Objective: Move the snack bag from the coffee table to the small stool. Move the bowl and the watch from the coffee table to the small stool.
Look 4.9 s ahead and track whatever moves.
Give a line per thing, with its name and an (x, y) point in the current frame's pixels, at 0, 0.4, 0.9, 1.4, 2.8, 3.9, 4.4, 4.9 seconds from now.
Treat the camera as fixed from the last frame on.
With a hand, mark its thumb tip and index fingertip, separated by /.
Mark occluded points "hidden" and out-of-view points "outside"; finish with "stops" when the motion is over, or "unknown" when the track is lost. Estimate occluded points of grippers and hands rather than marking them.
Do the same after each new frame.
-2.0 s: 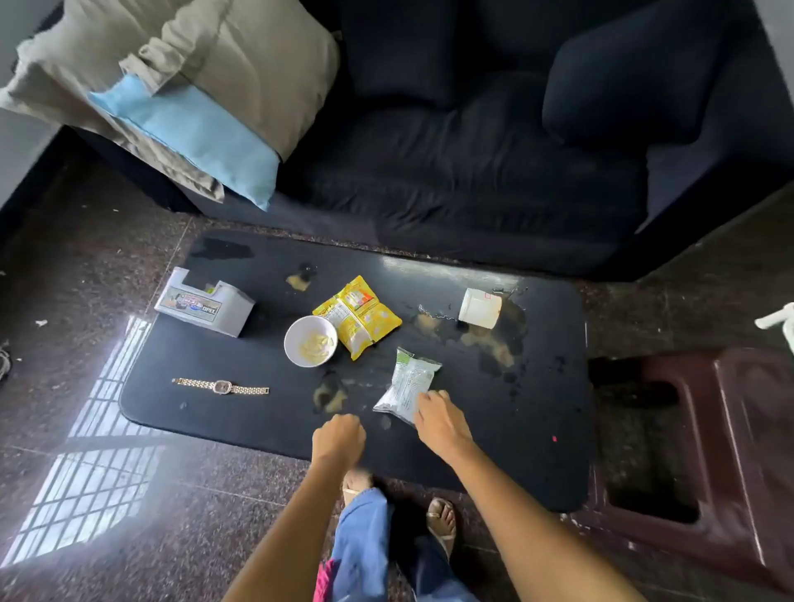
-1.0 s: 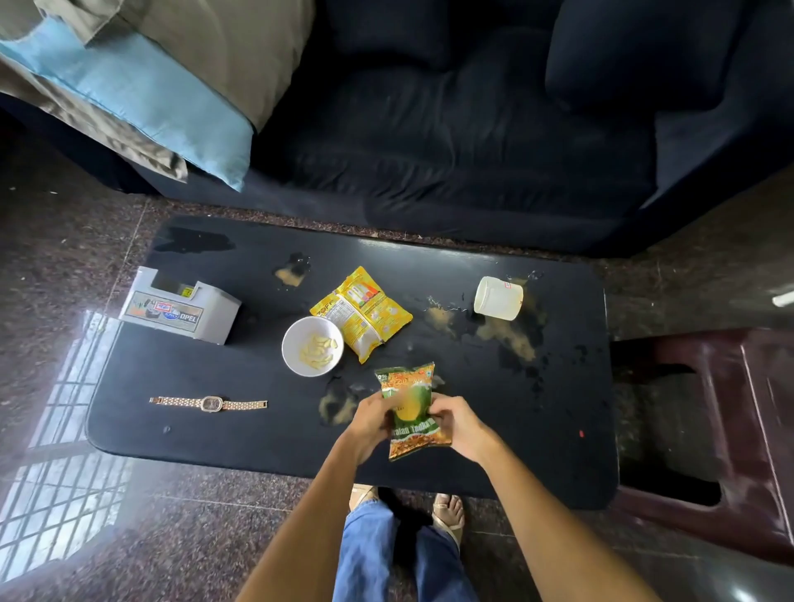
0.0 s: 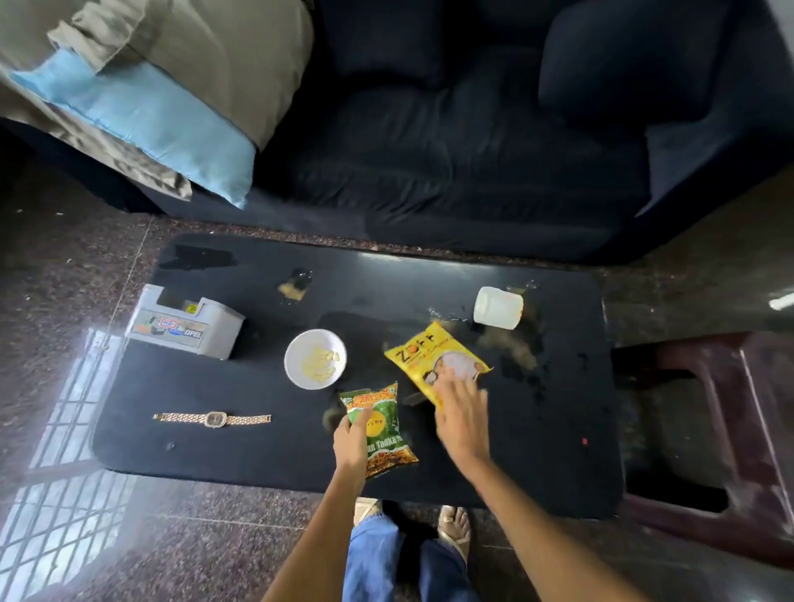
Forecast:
green snack bag: (377, 428) (401, 430) (449, 462) (590, 494) outside outside stops
yellow snack bag: (437, 361) (444, 378) (480, 430) (612, 479) outside outside stops
left hand: (372, 408)/(369, 413) (397, 406)/(388, 410) (442, 438)/(431, 437) (595, 473)/(579, 467) outside (717, 481)/(728, 492) (399, 535)/(424, 555) (271, 466)/(284, 473)
right hand: (437, 412)/(436, 395) (468, 383)/(482, 374) (487, 444)/(497, 427) (632, 438)/(581, 454) outside (754, 472)/(736, 462) (488, 470)/(476, 471) (364, 387)/(357, 382)

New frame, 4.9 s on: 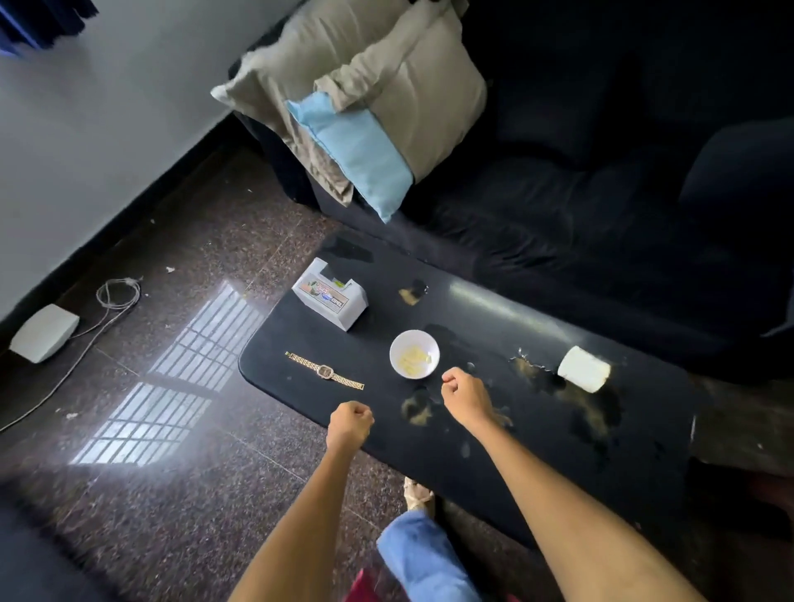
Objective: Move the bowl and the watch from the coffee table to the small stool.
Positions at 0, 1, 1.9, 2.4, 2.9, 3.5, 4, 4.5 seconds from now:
white bowl: (414, 355) (410, 362) (596, 568) outside outside outside outside outside
gold wristwatch: (325, 371) (317, 378) (541, 548) outside outside outside outside outside
left hand: (363, 416)/(373, 423) (326, 384)/(324, 372) (530, 513)/(535, 535) outside outside outside outside outside
right hand: (450, 386)/(444, 381) (435, 371)/(436, 354) outside/(642, 601) outside outside outside outside outside

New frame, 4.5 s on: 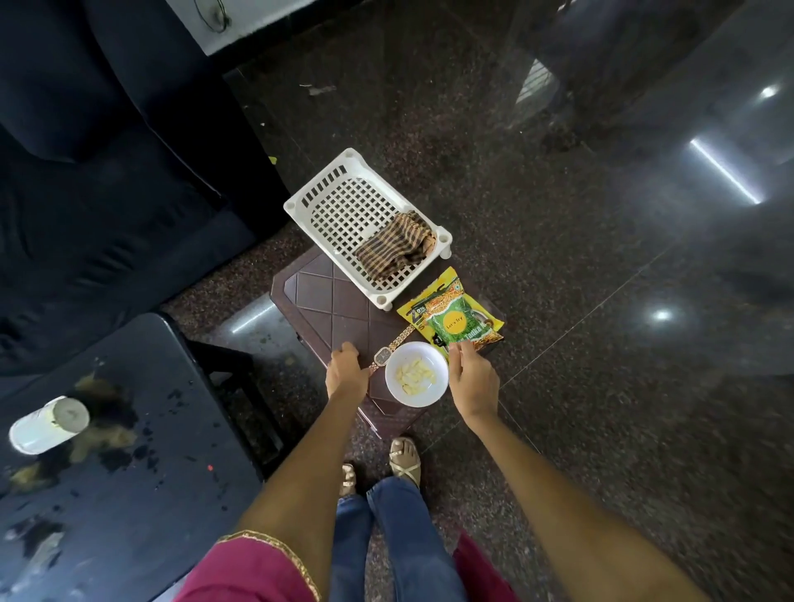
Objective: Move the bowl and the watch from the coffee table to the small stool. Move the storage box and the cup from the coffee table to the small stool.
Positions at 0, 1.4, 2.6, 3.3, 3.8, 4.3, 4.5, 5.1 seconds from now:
left hand: (368, 370)/(353, 356) outside outside outside outside outside outside outside
right hand: (456, 344)/(456, 356) outside outside outside outside outside outside (2, 474)/(11, 437)

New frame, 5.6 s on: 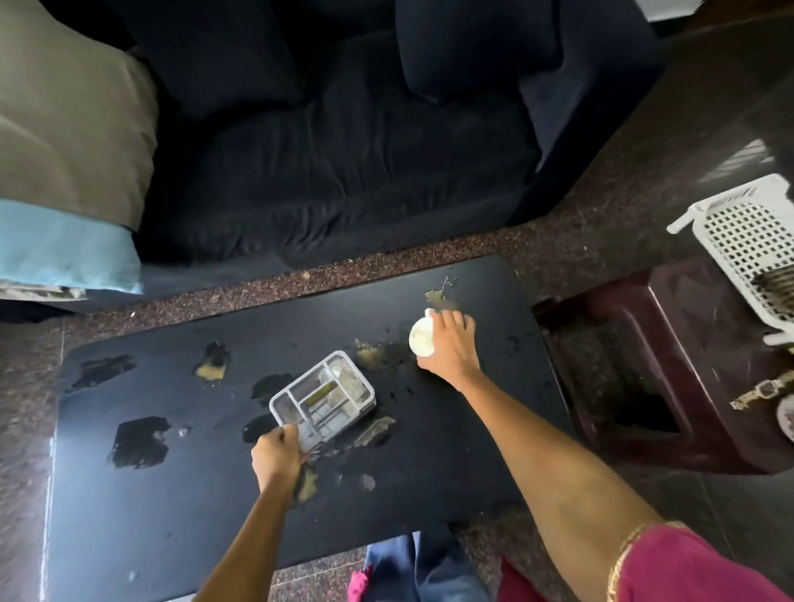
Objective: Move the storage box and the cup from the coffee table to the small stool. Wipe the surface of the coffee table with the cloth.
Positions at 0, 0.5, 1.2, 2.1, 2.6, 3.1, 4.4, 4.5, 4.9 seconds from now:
gray compartment storage box: (323, 402) (409, 377) (684, 316) (721, 300) (736, 299) (728, 298) (723, 303) stops
white cup: (427, 336) (525, 376) (766, 365) (756, 355) stops
brown checked cloth: (778, 292) (778, 292) (778, 292) (778, 292) (778, 292) outside (447, 364) (432, 376) (417, 403)
left hand: (288, 426)/(296, 453) (367, 392)/(374, 422) (654, 322)/(677, 345) (713, 308)/(691, 323) (738, 299)/(693, 270) (719, 277)/(694, 275) (402, 400)/(406, 395) (378, 406)/(383, 410) (371, 391)/(388, 405)
right hand: (418, 360)/(430, 313) (498, 398)/(538, 356) (743, 380)/(788, 357) (740, 360)/(789, 345) outside outside (508, 302)/(495, 289) (485, 316)/(478, 299) (397, 433)/(386, 384)

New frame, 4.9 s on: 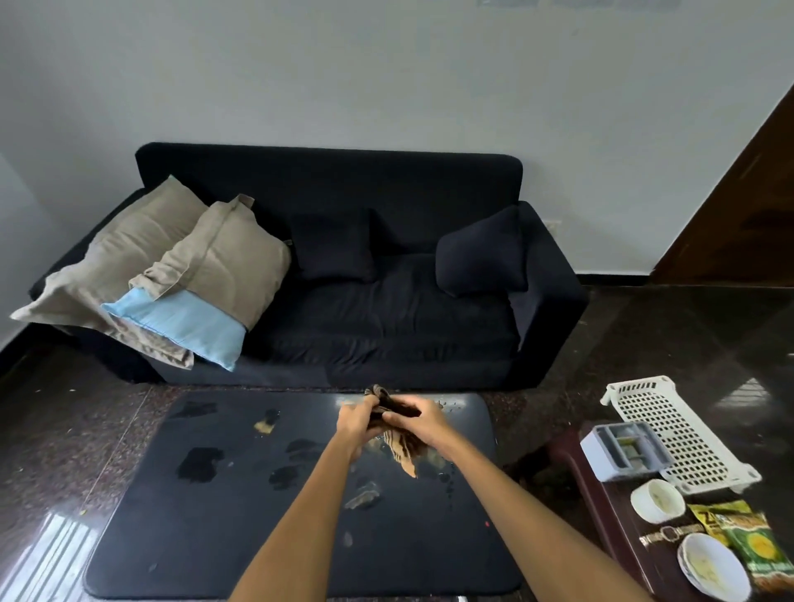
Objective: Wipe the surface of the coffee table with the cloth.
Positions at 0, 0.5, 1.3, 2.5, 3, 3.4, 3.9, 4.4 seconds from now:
brown checked cloth: (396, 428) (397, 466) (388, 487) (463, 495) (472, 499) (470, 485) (484, 485) (479, 468)
left hand: (376, 402)/(382, 410) (384, 440)/(387, 452) (382, 466)/(385, 466) (372, 511)/(355, 451) (371, 513)/(355, 454) (374, 510)/(357, 453) (374, 510)/(357, 452) (384, 490)/(358, 451)
right hand: (383, 415)/(383, 400) (389, 456)/(387, 444) (399, 451)/(395, 472) (436, 495)/(447, 478) (450, 482)/(469, 474) (446, 480)/(461, 465) (462, 467)/(483, 462) (461, 445)/(481, 441)

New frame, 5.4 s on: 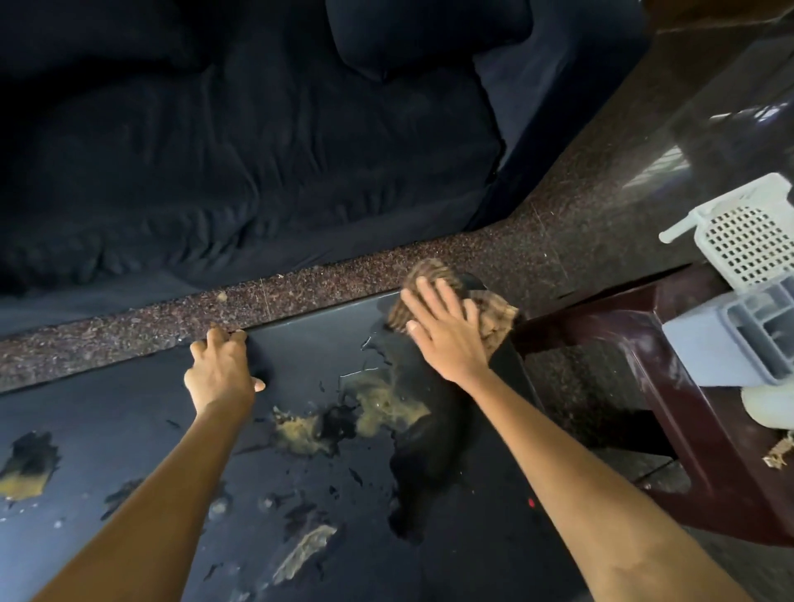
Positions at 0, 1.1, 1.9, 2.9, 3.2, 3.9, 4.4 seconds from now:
brown checked cloth: (452, 310) (444, 311) (413, 351) (493, 398) (409, 424) (478, 355) (405, 354)
left hand: (257, 389)/(238, 342) (255, 382)/(231, 335) (209, 417)/(212, 436) (233, 451)/(232, 442) (229, 456)/(229, 447) (248, 443)/(245, 430) (278, 416)/(274, 406)
right hand: (413, 320)/(411, 288) (404, 310)/(404, 280) (368, 337)/(383, 306) (454, 385)/(462, 356) (367, 445)/(360, 409) (448, 362)/(450, 327) (369, 385)/(356, 356)

